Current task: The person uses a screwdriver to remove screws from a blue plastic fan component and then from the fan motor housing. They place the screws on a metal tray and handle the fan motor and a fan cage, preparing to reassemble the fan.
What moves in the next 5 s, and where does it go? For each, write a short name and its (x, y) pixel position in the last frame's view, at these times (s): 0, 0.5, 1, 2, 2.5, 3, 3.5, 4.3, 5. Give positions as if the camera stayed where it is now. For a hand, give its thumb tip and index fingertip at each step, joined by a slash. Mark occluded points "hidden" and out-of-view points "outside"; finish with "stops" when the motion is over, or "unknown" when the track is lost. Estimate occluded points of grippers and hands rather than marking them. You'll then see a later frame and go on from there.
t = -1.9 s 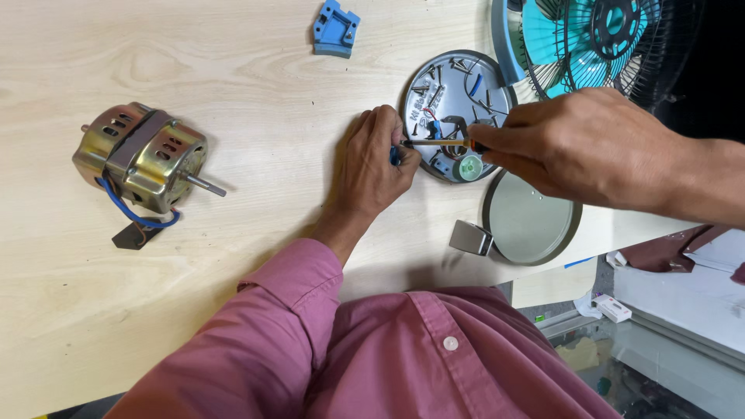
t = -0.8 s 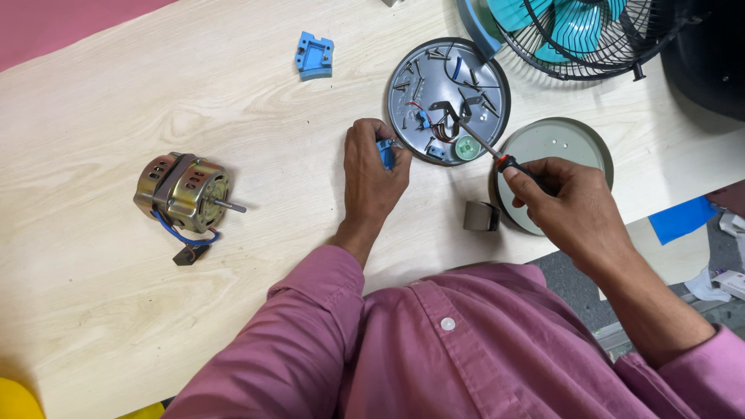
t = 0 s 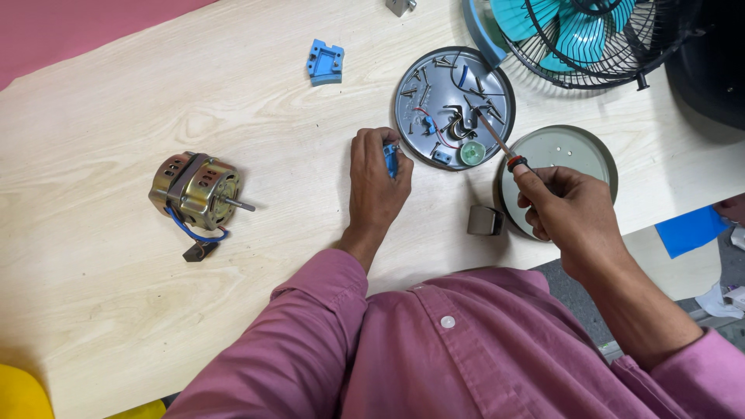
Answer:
screwdriver with black and red handle: (512, 159) (438, 111) (386, 113) (452, 68) (464, 68) (461, 63) (460, 81) (388, 196) (388, 194)
blue plastic fan component: (391, 158) (385, 161) (383, 163) (352, 112) (359, 108) (382, 115) (385, 119) (298, 126) (301, 126)
small metal screw: (398, 143) hidden hidden (392, 111) (399, 109) hidden hidden (316, 115) (318, 115)
left hand: (402, 156)/(393, 139) (397, 158)/(378, 129) (401, 176)/(372, 122) (307, 97)/(394, 101) (315, 89)/(404, 94) (342, 98)/(419, 107) (346, 99)/(416, 90) (258, 91)/(317, 86) (265, 91)/(322, 83)
right hand: (518, 174)/(519, 194) (410, 156)/(433, 166) (385, 144)/(401, 148) (405, 121)/(411, 118) (414, 122)/(415, 116) (410, 120)/(421, 118) (413, 123)/(429, 131) (415, 196)/(408, 228) (417, 196)/(408, 226)

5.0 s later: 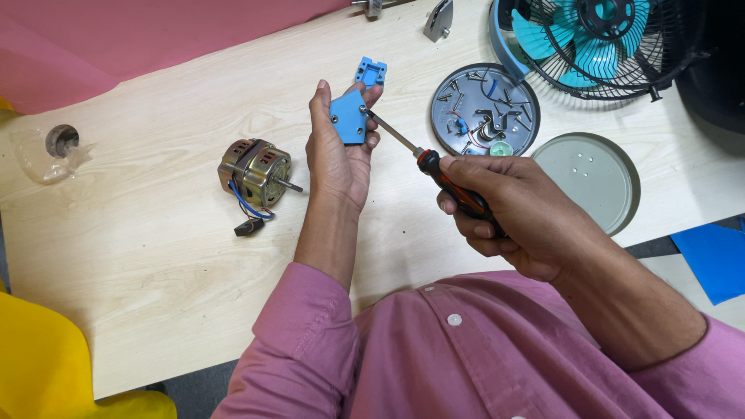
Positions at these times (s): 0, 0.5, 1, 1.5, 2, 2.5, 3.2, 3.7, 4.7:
screwdriver with black and red handle: (426, 159) (426, 152) (425, 159) (434, 144) (438, 153) (443, 158) (449, 169) (453, 175) (463, 168)
blue plastic fan component: (348, 118) (351, 117) (355, 120) (350, 123) (361, 138) (363, 135) (378, 137) (376, 139) (382, 129)
small metal screw: (363, 108) (365, 109) (367, 116) (363, 119) (373, 134) (376, 130) (388, 135) (386, 138) (392, 129)
left hand: (322, 83)/(367, 84) (327, 81)/(369, 88) (340, 89)/(374, 101) (329, 92)/(368, 102) (346, 107)/(379, 123) (348, 106)/(381, 117) (366, 107)/(397, 126) (361, 108)/(394, 128) (368, 97)/(400, 117)
right hand: (452, 160)/(444, 189) (446, 159)/(435, 178) (428, 177)/(440, 174) (472, 99)/(444, 148) (463, 174)/(439, 145) (468, 135)/(454, 165) (465, 196)/(474, 190) (472, 202)/(478, 187) (483, 197)/(507, 192)

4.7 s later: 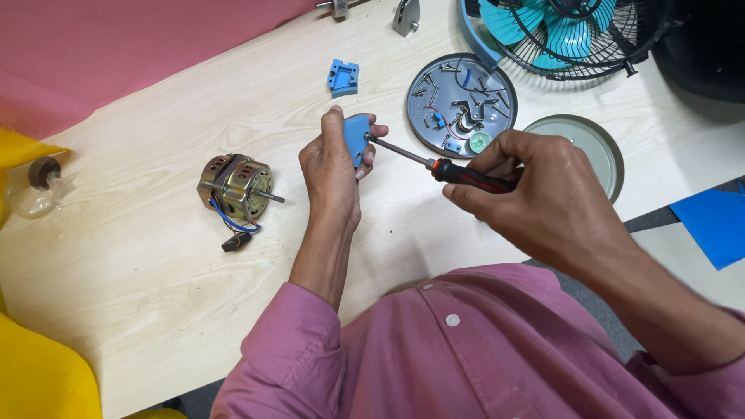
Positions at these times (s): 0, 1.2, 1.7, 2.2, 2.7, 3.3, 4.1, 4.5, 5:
screwdriver with black and red handle: (440, 169) (430, 166) (431, 163) (431, 158) (437, 150) (434, 148) (426, 161) (429, 146) (430, 151)
blue plastic fan component: (356, 137) (352, 137) (347, 124) (343, 118) (339, 114) (333, 108) (331, 111) (327, 119) (326, 130)
small metal screw: (367, 136) (361, 136) (357, 125) (355, 115) (353, 111) (347, 104) (344, 108) (339, 115) (338, 125)
left hand: (337, 107)/(374, 123) (334, 108)/(370, 124) (330, 94)/(367, 111) (322, 87)/(363, 99) (316, 82)/(360, 94) (308, 75)/(353, 87) (307, 83)/(350, 90) (302, 91)/(345, 97) (296, 103)/(340, 104)
right hand: (463, 197)/(487, 189) (449, 175)/(461, 182) (446, 186)/(459, 188) (462, 163)/(444, 193) (490, 153)/(479, 165) (488, 152)/(474, 164) (441, 188)/(441, 189) (465, 157)/(464, 147) (453, 175)/(463, 155)

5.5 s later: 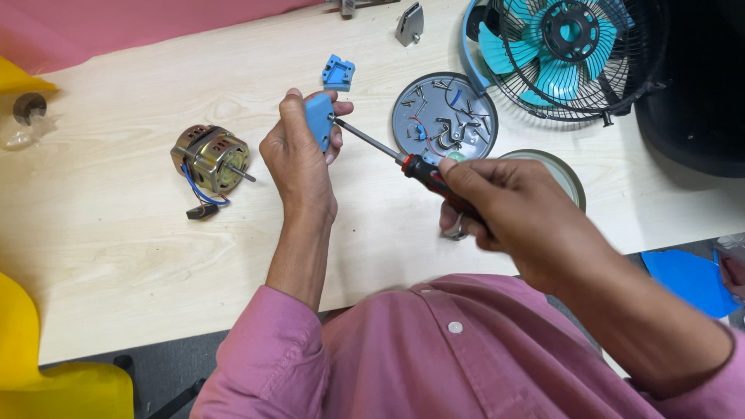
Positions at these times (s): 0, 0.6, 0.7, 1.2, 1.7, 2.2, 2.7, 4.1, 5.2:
screwdriver with black and red handle: (412, 165) (415, 153) (417, 138) (423, 140) (410, 157) (413, 163) (431, 166) (446, 124) (448, 109)
blue plastic fan component: (319, 120) (318, 108) (318, 107) (322, 98) (320, 97) (327, 97) (334, 103) (378, 111) (402, 103)
small metal screw: (332, 118) (331, 106) (330, 105) (333, 94) (331, 96) (341, 96) (348, 103) hidden hidden
left hand: (294, 90)/(338, 98) (290, 78)/(337, 86) (290, 76)/(336, 84) (294, 67)/(341, 76) (296, 67)/(340, 77) (305, 67)/(348, 79) (310, 70)/(355, 84) (381, 85)/(389, 73) (436, 101)/(410, 60)
right hand: (447, 167)/(439, 207) (452, 158)/(445, 168) (443, 168)/(464, 130) (444, 172)/(465, 134) (439, 163)/(431, 190) (425, 178)/(438, 189) (407, 194)/(449, 177) (409, 107)/(405, 128) (422, 103)/(430, 115)

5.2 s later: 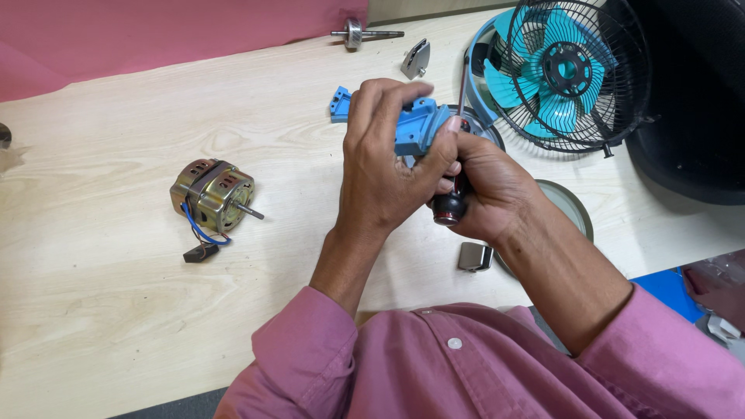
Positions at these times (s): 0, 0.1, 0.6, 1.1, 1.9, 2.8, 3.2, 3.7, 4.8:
screwdriver with black and red handle: (458, 134) (466, 128) (460, 128) (458, 131) (439, 168) (403, 179) (406, 181) (406, 180) (419, 161)
blue plastic fan component: (417, 128) (415, 124) (406, 119) (404, 116) (340, 134) (335, 132) (336, 133) (338, 132) (327, 117)
left hand: (453, 127)/(428, 89) (443, 118)/(426, 99) (409, 105)/(419, 110) (391, 106)/(412, 108) (303, 113)/(350, 116) (305, 109)/(341, 120) (303, 111)/(340, 121) (307, 110)/(339, 123) (298, 94)/(327, 113)
right hand: (432, 127)/(440, 139) (430, 116)/(436, 134) (429, 108)/(423, 128) (422, 112)/(419, 124) (425, 173)/(422, 198) (422, 177)/(399, 185) (430, 176)/(407, 188) (432, 176)/(411, 189) (440, 183)/(449, 162)

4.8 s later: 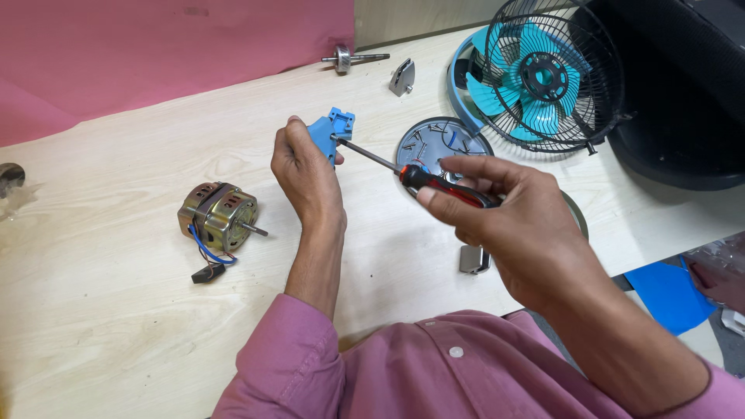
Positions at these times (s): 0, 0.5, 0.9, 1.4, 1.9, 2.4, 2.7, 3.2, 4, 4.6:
screwdriver with black and red handle: (412, 176) (421, 177) (409, 195) (410, 197) (409, 198) (410, 203) (409, 207) (414, 206) stops
blue plastic fan component: (322, 139) (325, 138) (327, 135) (331, 137) (331, 136) (329, 142) (330, 141) (334, 143) (346, 145) (345, 144)
small metal screw: (335, 137) (338, 136) (340, 137) (341, 140) (342, 138) (342, 141) (341, 143) (347, 146) (357, 145) (357, 146)
left hand: (294, 119)/(323, 135) (297, 115)/(323, 136) (301, 113)/(323, 139) (305, 119)/(327, 139) (307, 117)/(330, 133) (303, 118)/(326, 138) (303, 119)/(326, 139) (309, 125)/(333, 140) (324, 127)/(344, 143) (323, 128)/(343, 141)
right hand: (433, 196)/(442, 175) (441, 201)/(455, 182) (427, 204)/(432, 232) (434, 189)/(422, 224) (426, 201)/(423, 227) (412, 205)/(416, 228) (432, 196)/(415, 250) (439, 199)/(424, 245) (423, 213)/(428, 233) (428, 201)/(421, 232)

